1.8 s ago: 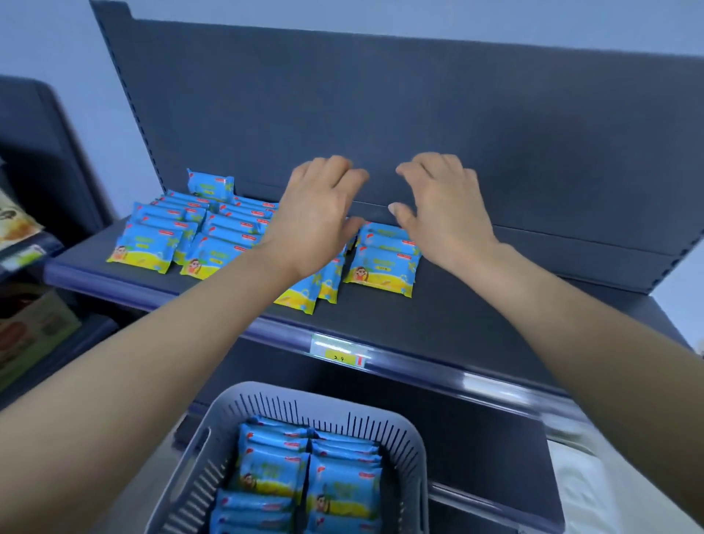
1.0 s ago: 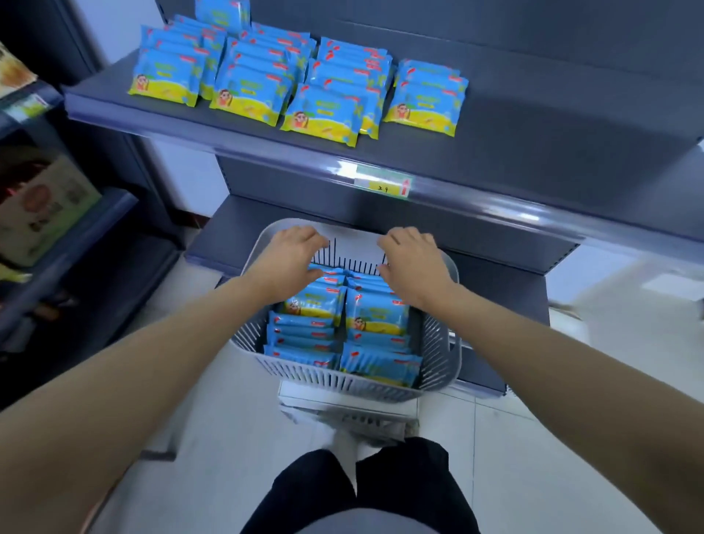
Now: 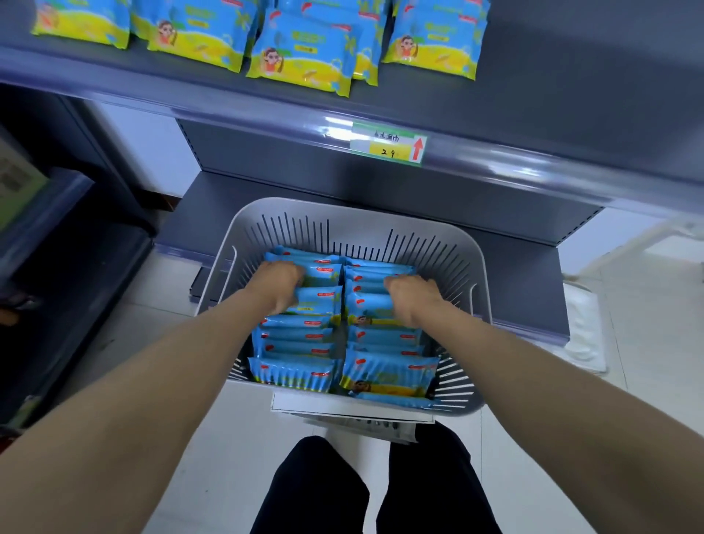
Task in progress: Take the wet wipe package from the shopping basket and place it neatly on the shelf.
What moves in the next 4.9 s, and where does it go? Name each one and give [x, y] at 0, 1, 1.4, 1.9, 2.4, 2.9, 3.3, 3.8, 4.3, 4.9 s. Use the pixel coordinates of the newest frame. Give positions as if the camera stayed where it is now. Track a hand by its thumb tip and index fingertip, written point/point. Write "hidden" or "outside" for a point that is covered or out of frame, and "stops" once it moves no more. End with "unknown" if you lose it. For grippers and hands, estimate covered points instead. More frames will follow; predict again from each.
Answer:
blue and yellow wet wipe pack: [313, 302] [381, 61] [426, 40] [440, 43] [448, 55] [437, 47] stops
blue and yellow wet wipe pack: [374, 308] [495, 29] [443, 36] [454, 34] [446, 28] stops
left hand: [290, 295]/[294, 286] [354, 50]/[354, 36] [404, 26]/[408, 13] [432, 20]/[435, 7] [436, 27]/outside outside [367, 78]/outside [292, 268]/[295, 237] [287, 277]/[292, 254] [278, 275]/[285, 258]
right hand: [406, 302]/[393, 287] [519, 10]/outside [460, 26]/[460, 4] outside outside outside [458, 58]/outside [392, 277]/[381, 258] [391, 297]/[383, 279] [405, 272]/[387, 254]

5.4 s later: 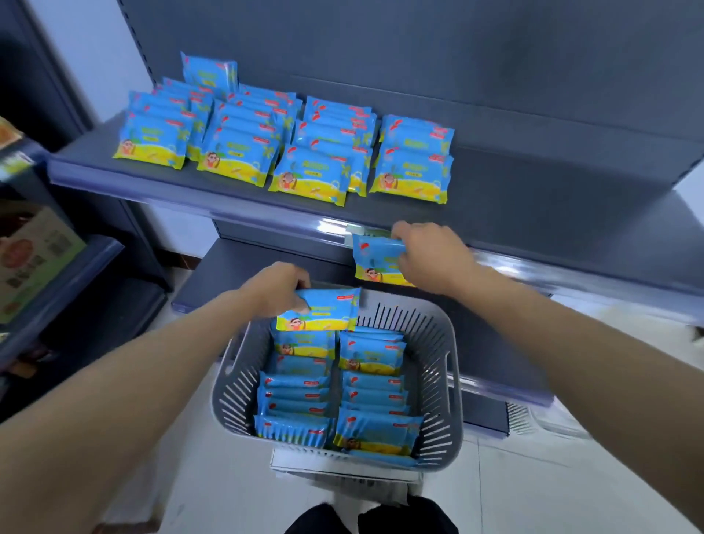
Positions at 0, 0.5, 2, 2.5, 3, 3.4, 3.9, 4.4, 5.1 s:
blue and yellow wet wipe pack: [319, 309] [370, 197] [402, 190] stops
blue and yellow wet wipe pack: [384, 260] [423, 187] [408, 163] stops
blue and yellow wet wipe pack: [305, 342] [305, 342] [305, 342] [305, 342] [305, 342] [305, 342] [312, 341] [344, 297] [515, 166]
blue and yellow wet wipe pack: [371, 355] [371, 355] [371, 355] [371, 355] [371, 355] [371, 355] [364, 350] [404, 230] [513, 136]
left hand: [304, 311]/[300, 300] [349, 199]/[345, 184] [357, 152]/[355, 114] [312, 166]/[296, 92] [294, 330]/[295, 301] [296, 341]/[299, 315] [288, 333]/[290, 314] [324, 295]/[316, 285] [493, 168]/[489, 157]
right hand: [406, 249]/[397, 236] [435, 176]/[425, 160] [406, 123]/[407, 92] [360, 154]/[361, 100] [364, 327]/[358, 308] [379, 351]/[373, 331] [395, 352]/[381, 337] [446, 226]/[424, 198] [538, 126]/[521, 119]

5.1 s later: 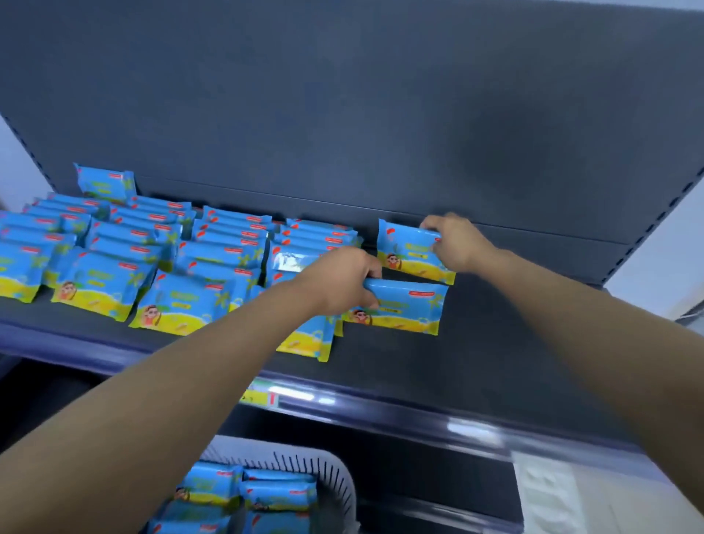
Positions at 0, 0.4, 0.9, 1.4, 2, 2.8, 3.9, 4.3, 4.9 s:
blue and yellow wet wipe pack: [398, 305] [403, 281] [404, 266] [395, 255] stops
blue and yellow wet wipe pack: hidden hidden hidden hidden outside outside outside [167, 519] [358, 376]
blue and yellow wet wipe pack: hidden hidden hidden hidden outside outside outside [249, 443] [413, 318]
left hand: [377, 305]/[371, 292] [387, 274]/[390, 257] [391, 251]/[390, 230] [350, 226]/[351, 190] [48, 336]/outside outside/[178, 507] [156, 533]/[174, 520] [161, 481]/[175, 474] [343, 349]/[348, 341]
right hand: [437, 243]/[421, 234] [431, 229]/[415, 220] [437, 215]/[430, 205] [395, 210]/[395, 178] [197, 297]/[197, 190] outside [292, 523]/[288, 517] [285, 435]/[275, 415] [440, 314]/[428, 305]

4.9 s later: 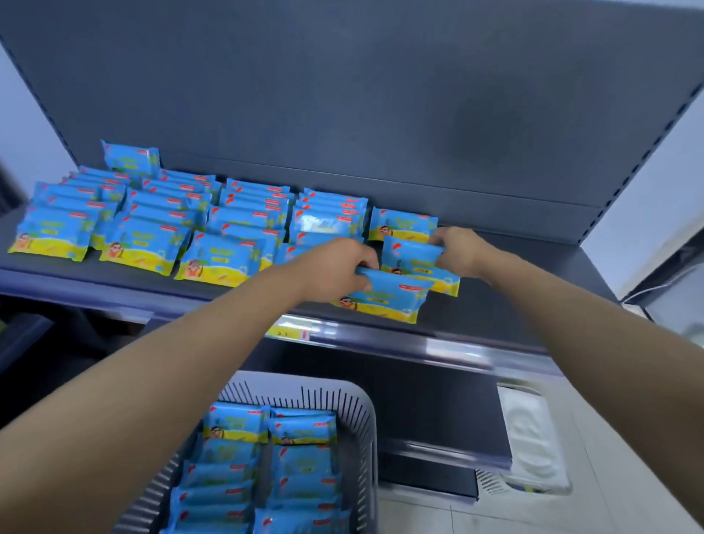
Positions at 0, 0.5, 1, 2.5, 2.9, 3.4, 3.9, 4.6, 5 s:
blue and yellow wet wipe pack: [385, 295] [399, 255] [401, 249] [406, 240] [406, 240] [406, 240] [406, 240] [406, 240] hidden
blue and yellow wet wipe pack: [421, 265] [416, 226] [427, 235] [427, 235] [427, 235] [427, 235] [427, 235] hidden hidden
blue and yellow wet wipe pack: hidden hidden hidden outside outside [194, 528] [205, 473] [379, 295] [410, 272]
blue and yellow wet wipe pack: hidden hidden hidden outside outside [300, 488] [309, 410] [426, 272] [417, 245]
left hand: [369, 280]/[373, 275] [394, 237]/[395, 231] [395, 229]/[397, 215] [220, 449]/[231, 405] [206, 516]/[219, 476] outside [224, 436]/[230, 424] [376, 285]/[374, 277] [406, 265]/[407, 256]
right hand: [443, 260]/[433, 254] [425, 226]/[425, 218] [441, 205]/[435, 197] [277, 459]/[271, 423] outside/[302, 510] [322, 470]/[311, 443] [331, 389]/[319, 376] [437, 266]/[433, 247] [429, 238]/[427, 226]

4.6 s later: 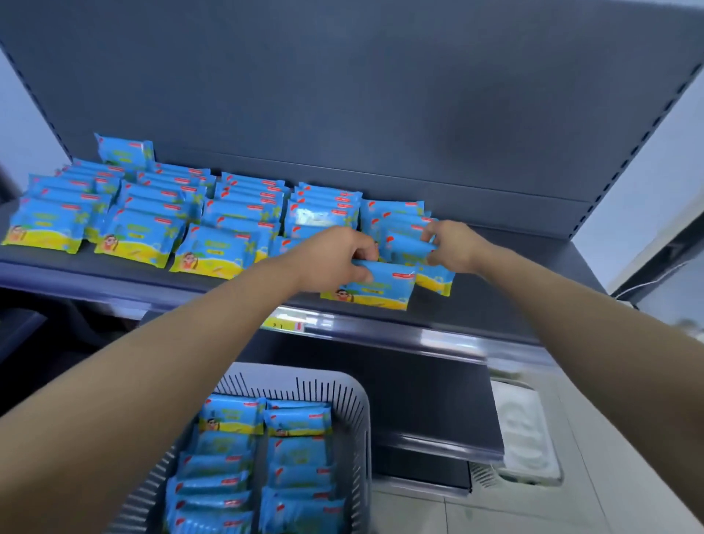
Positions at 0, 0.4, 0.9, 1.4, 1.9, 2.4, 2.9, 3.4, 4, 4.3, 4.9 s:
blue and yellow wet wipe pack: [372, 284] [403, 263] [404, 256] [399, 263] [399, 263] [399, 263] [399, 263] [399, 263] [399, 263] [399, 263] hidden
blue and yellow wet wipe pack: [419, 264] [410, 238] [413, 239] [413, 239] [413, 239] [413, 239] [413, 239] [413, 239] [413, 239] hidden hidden
blue and yellow wet wipe pack: hidden hidden hidden hidden hidden outside outside [200, 522] [261, 427] [354, 330] [401, 269]
blue and yellow wet wipe pack: hidden hidden hidden hidden hidden outside [289, 525] [299, 485] [365, 334] [412, 281] [404, 242]
left hand: [369, 276]/[367, 268] [399, 257]/[400, 248] [403, 249]/[407, 222] [376, 209]/[381, 171] [285, 195]/[271, 115] [222, 427]/[229, 381] [204, 526]/[218, 482] outside/[206, 504] [268, 396]/[267, 384] [337, 314]/[337, 303] [385, 265]/[386, 257]
right hand: [430, 258]/[425, 239] [422, 232]/[421, 220] [440, 216]/[433, 205] [416, 193]/[414, 164] [341, 172]/[345, 109] [272, 452]/[271, 422] [316, 521]/[315, 504] [322, 470]/[314, 452] [387, 318]/[374, 305] [425, 273]/[416, 254] [410, 245]/[412, 218]

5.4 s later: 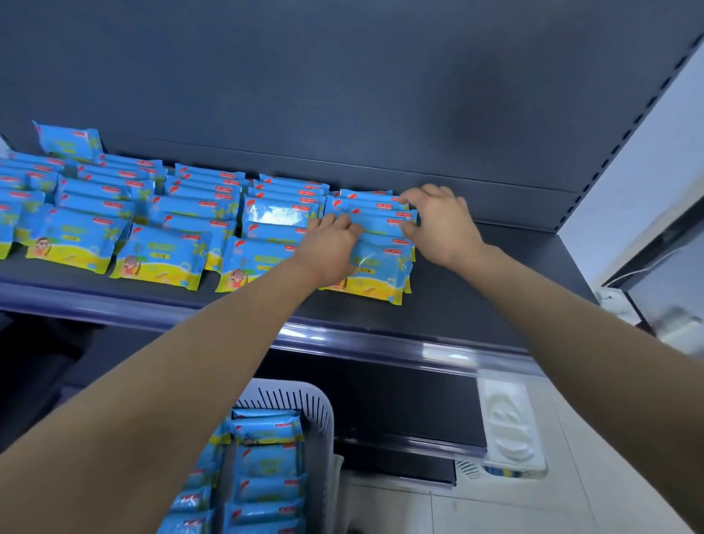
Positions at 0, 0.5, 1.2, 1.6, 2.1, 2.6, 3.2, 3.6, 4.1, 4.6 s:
blue and yellow wet wipe pack: hidden hidden outside outside outside outside [293, 380] [473, 281] [483, 245] [464, 220]
blue and yellow wet wipe pack: hidden hidden outside outside outside [236, 495] [395, 262] [478, 223] [451, 206] [463, 210]
left hand: [355, 264]/[357, 228] [269, 204]/[271, 145] [130, 407]/[128, 357] [134, 501]/[155, 453] outside/[154, 512] [161, 528]/[164, 517] [298, 343]/[305, 328] [445, 271]/[449, 262] [463, 243]/[464, 237] [446, 207]/[448, 199]
right hand: [405, 219]/[401, 196] [334, 177]/[340, 115] [193, 384]/[174, 337] [240, 489]/[236, 463] outside/[284, 517] [280, 464]/[272, 461] [428, 245]/[413, 226] [499, 211]/[487, 203] [467, 198]/[461, 190] [486, 182]/[479, 176]

